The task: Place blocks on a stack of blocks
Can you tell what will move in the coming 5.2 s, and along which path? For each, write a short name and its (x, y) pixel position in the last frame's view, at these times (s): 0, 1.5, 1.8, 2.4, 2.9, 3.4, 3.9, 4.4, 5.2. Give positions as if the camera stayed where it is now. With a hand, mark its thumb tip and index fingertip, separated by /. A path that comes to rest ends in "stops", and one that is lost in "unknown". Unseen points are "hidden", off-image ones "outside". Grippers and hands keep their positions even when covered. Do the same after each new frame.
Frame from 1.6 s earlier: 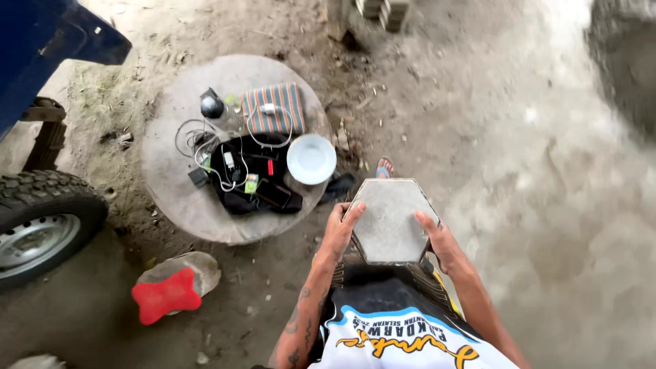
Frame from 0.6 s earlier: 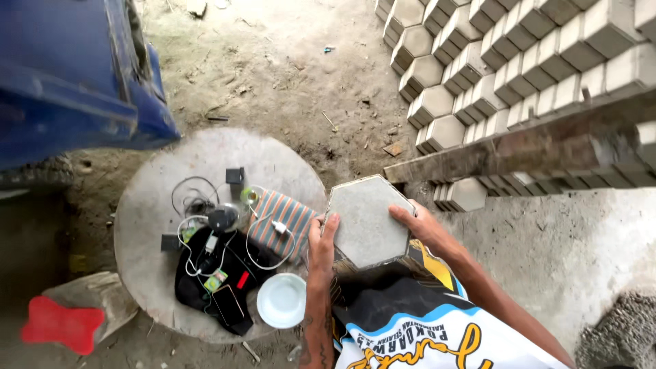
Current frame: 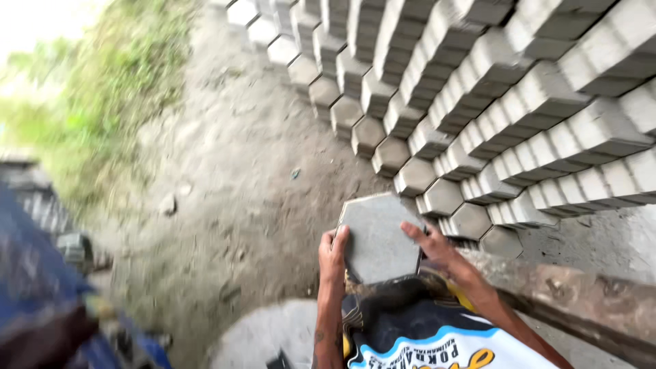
light gray hexagonal paving block: (381, 238) outside outside outside outside outside outside outside hidden
left hand: (347, 230)/(345, 235) outside outside outside outside outside outside outside outside
right hand: (409, 225)/(411, 229) outside outside outside outside outside outside outside outside

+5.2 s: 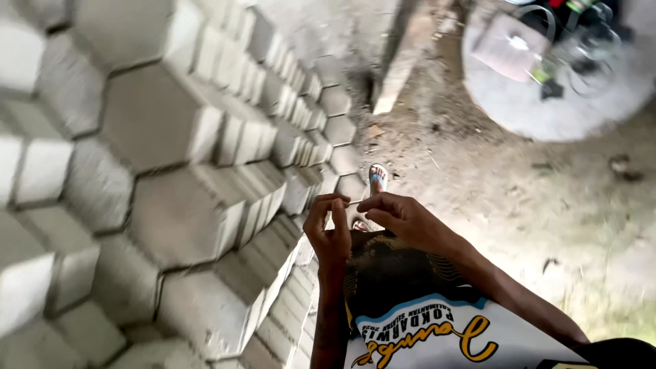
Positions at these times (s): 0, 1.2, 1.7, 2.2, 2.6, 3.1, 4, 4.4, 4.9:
left hand: (336, 198)/(349, 209) outside outside outside outside outside outside outside outside
right hand: (371, 209)/(358, 204) outside outside outside outside outside outside outside outside

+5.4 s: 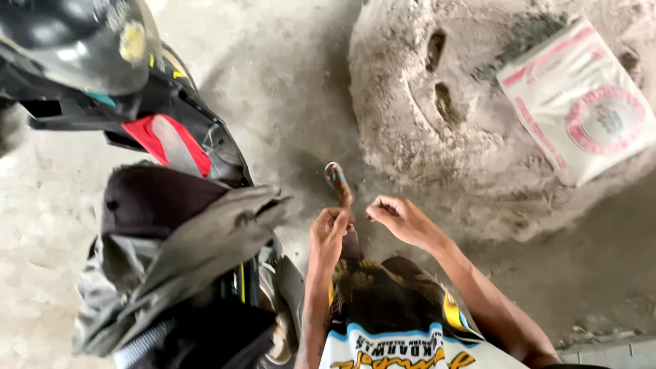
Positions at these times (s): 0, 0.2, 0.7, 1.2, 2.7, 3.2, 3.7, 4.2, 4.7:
left hand: (345, 205)/(350, 215) (316, 98)/(321, 102) outside outside outside outside outside outside outside
right hand: (369, 206)/(375, 223) (326, 104)/(325, 126) outside outside outside outside outside outside outside

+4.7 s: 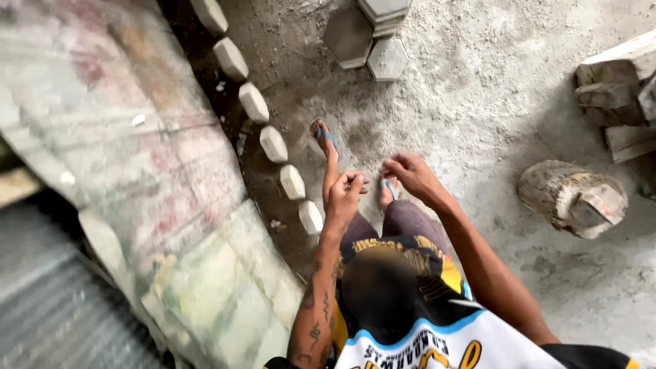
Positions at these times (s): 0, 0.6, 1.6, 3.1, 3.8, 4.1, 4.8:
dark gray hexagonal paving block: (347, 35) (347, 35) (341, 69) outside outside outside outside
left hand: (362, 178)/(364, 178) (336, 33)/(323, 36) (333, 65)/(316, 78) outside outside outside outside
right hand: (384, 166)/(383, 170) (367, 52)/(380, 56) (359, 81)/(366, 89) outside outside outside outside

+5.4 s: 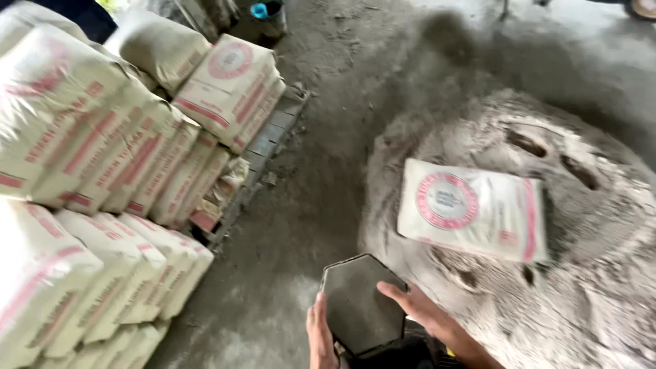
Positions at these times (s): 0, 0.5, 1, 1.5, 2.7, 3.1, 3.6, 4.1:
dark gray hexagonal paving block: (364, 303) (305, 112) outside outside outside outside outside outside
left hand: (319, 296)/(311, 303) (276, 102)/(281, 117) outside outside outside outside outside outside
right hand: (379, 281)/(394, 274) (314, 90)/(322, 105) outside outside outside outside outside outside

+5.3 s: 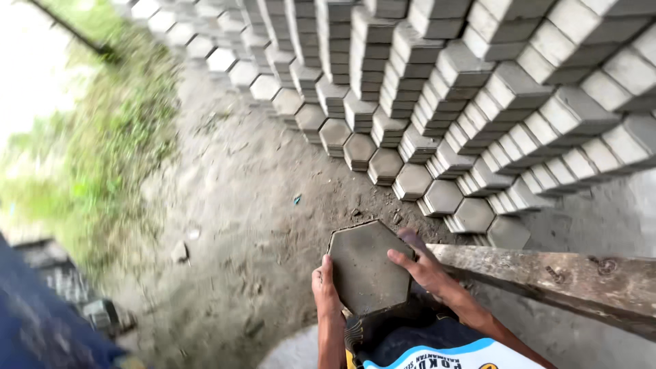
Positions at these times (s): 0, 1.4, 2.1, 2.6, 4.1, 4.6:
dark gray hexagonal paving block: (370, 268) outside outside outside outside hidden
left hand: (326, 260)/(332, 270) outside outside outside outside outside
right hand: (393, 254)/(400, 239) outside outside outside outside outside

